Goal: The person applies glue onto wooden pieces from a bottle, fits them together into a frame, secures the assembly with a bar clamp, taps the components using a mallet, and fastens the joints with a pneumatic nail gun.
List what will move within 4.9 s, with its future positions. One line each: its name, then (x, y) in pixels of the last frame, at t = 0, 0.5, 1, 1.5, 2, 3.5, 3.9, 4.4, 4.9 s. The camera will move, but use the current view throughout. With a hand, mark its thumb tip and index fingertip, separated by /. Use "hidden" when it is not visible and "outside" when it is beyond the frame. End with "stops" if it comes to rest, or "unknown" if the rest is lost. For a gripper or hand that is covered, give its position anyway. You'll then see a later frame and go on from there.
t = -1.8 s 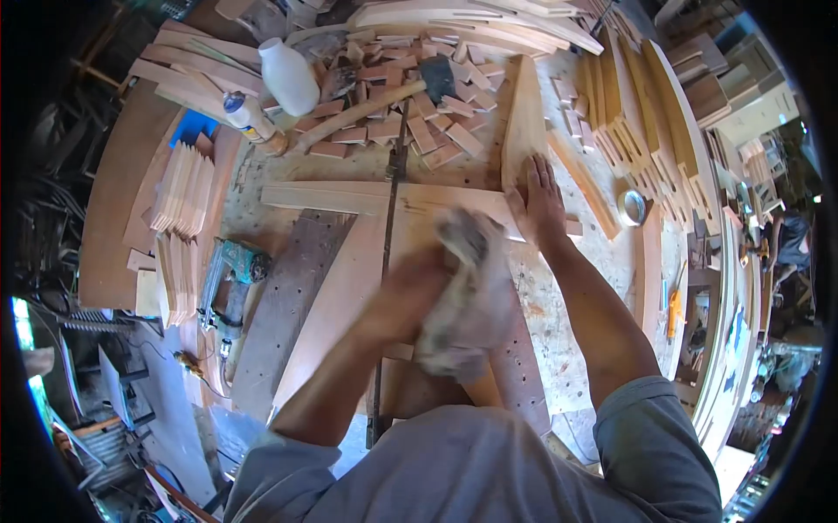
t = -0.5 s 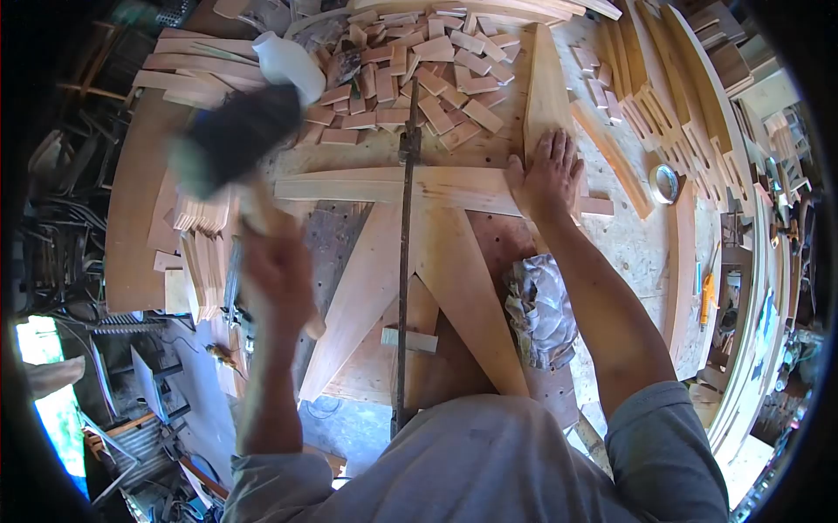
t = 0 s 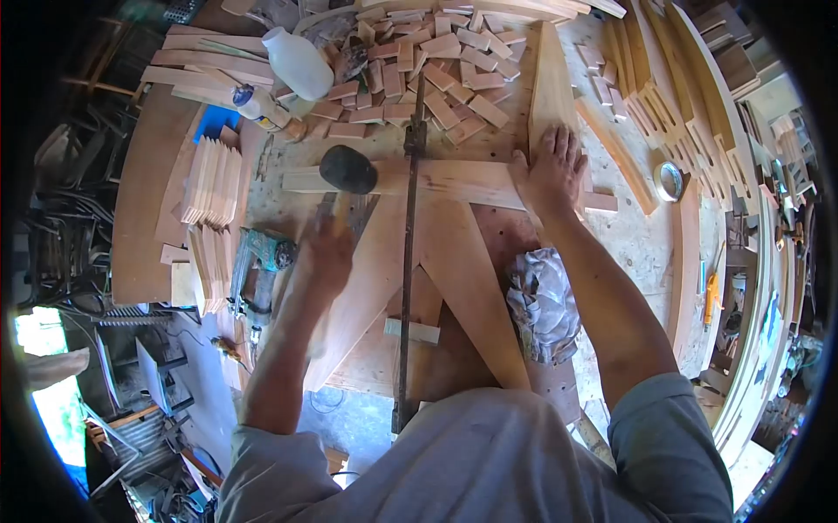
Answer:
black rubber mallet with wooden handle: (342, 203) (333, 188) (463, 207) (437, 223) (344, 164) (407, 64) stops
teal pneumatic nail gun: (261, 268) (261, 268) (261, 268) (261, 268) (261, 268) (275, 235) (358, 202) stops
left hand: (337, 226)/(330, 220) (340, 222)/(343, 224) (461, 261)/(451, 249) (461, 279)/(454, 280) (387, 219)/(390, 220) (285, 262)/(291, 247) (367, 225)/(378, 215) (368, 225)/(376, 217) (372, 226)/(373, 221)

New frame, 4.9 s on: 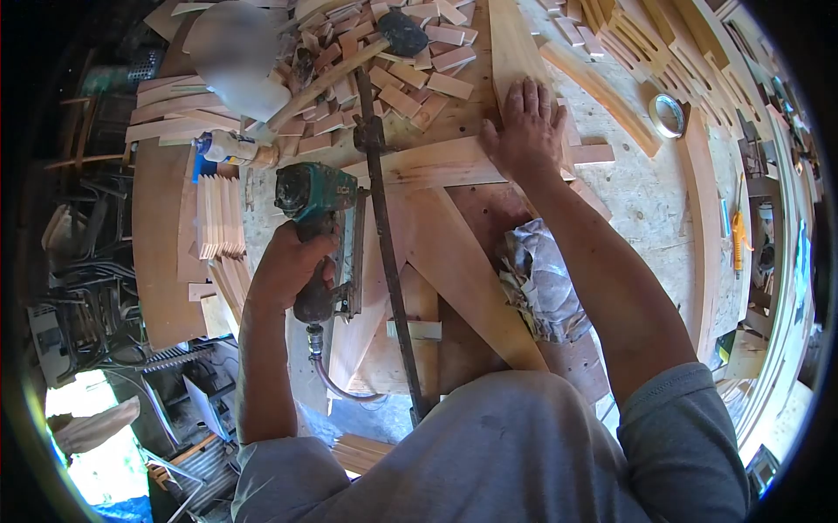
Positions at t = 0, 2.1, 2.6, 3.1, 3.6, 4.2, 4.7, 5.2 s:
crumpled grey-white rag: (543, 280) (543, 280) (543, 280) (543, 280) (543, 280) (587, 254) (603, 260) (603, 260)
teal pneumatic nail gun: (319, 220) (400, 214) (305, 275) (284, 264) (283, 275) stops
long metal bar clamp: (388, 251) (388, 251) (388, 251) (388, 251) (388, 251) (403, 343) (401, 339) (393, 341)
left hand: (336, 241)/(339, 234) (393, 204)/(406, 216) (289, 290)/(319, 276) (301, 281)/(286, 263) (438, 474)/(415, 466) (473, 467)/(461, 471) (430, 463)/(427, 463) (442, 476)/(445, 472)

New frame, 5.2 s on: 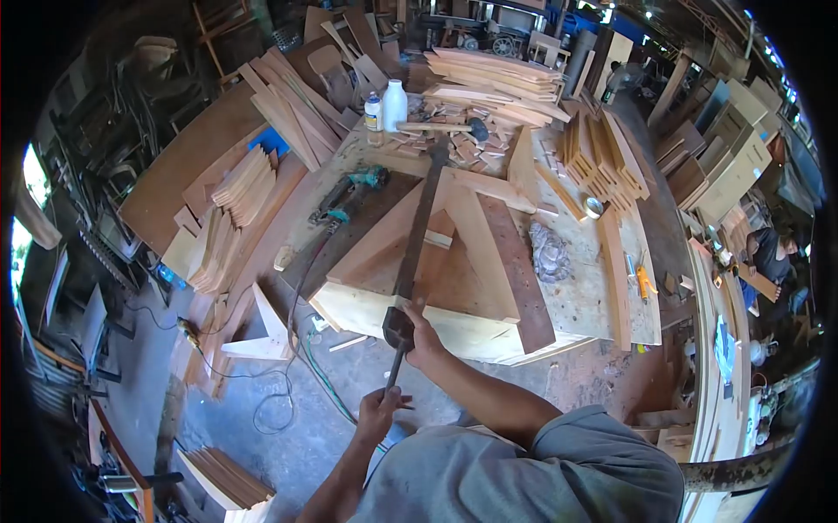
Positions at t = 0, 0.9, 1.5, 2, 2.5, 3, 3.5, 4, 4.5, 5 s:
long metal bar clamp: (415, 246) (477, 240) (492, 226) (553, 219) (566, 216) stops
pointed wooden clamping block with pale crosspiece: (436, 241) (436, 241) (436, 241) (436, 241) (436, 241) (424, 249) (556, 245) (581, 231) (567, 224) (567, 224)
wooden frame with splayed legs: (453, 192) (453, 192) (453, 192) (453, 192) (453, 192) (453, 192) (453, 192) (453, 192) (440, 200) (443, 210)
left hand: (398, 394)/(399, 397) (465, 292)/(469, 299) (522, 219)/(527, 226) (571, 209)/(569, 213) (443, 241)/(442, 235) (403, 293)/(397, 277) (437, 214)/(430, 197) (481, 208)/(476, 187) (376, 249)/(369, 226) (358, 258)/(353, 244)
right hand: (401, 307)/(391, 314) (522, 295)/(516, 304) (576, 301)/(573, 307) (594, 269)/(584, 277) (603, 251)/(610, 249) (435, 280)/(443, 284) (555, 250)/(556, 242) (591, 214)/(597, 215) (417, 169)/(422, 150) (364, 168)/(369, 160)

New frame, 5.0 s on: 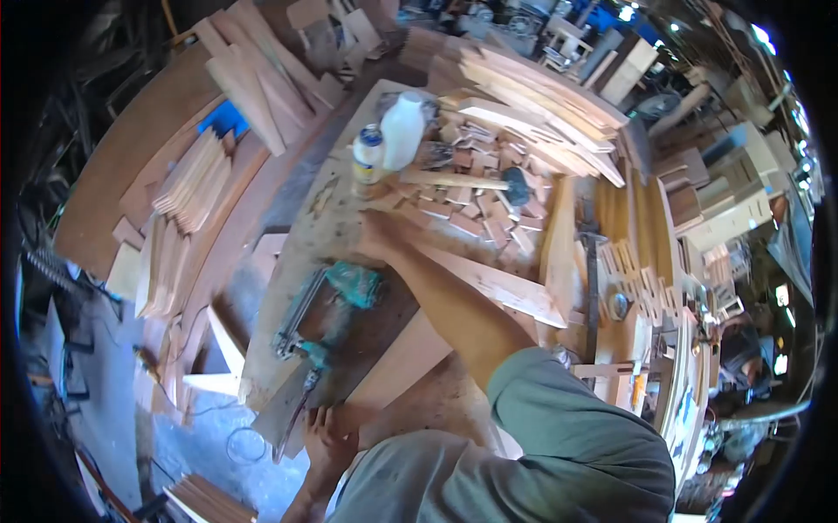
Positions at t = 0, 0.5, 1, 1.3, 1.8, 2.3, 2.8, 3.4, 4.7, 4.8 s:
wooden frame with splayed legs: (452, 307) (452, 289) (455, 305) (457, 307) (490, 293) (550, 338) (656, 347) (721, 364) (565, 257) (573, 260)
left hand: (352, 426)/(343, 408) (348, 424)/(337, 413) (347, 425)/(336, 406) (349, 426)/(339, 409) (371, 460)/(358, 434) outside/(470, 509) (554, 370)/(553, 372) (715, 312)/(692, 324) (556, 227)/(548, 240) (564, 240)/(561, 240)
right hand: (346, 245)/(353, 227) (351, 253)/(358, 236) (351, 247)/(350, 239) (347, 247)/(356, 235) (366, 199)/(380, 180) (528, 104)/(520, 114) unknown

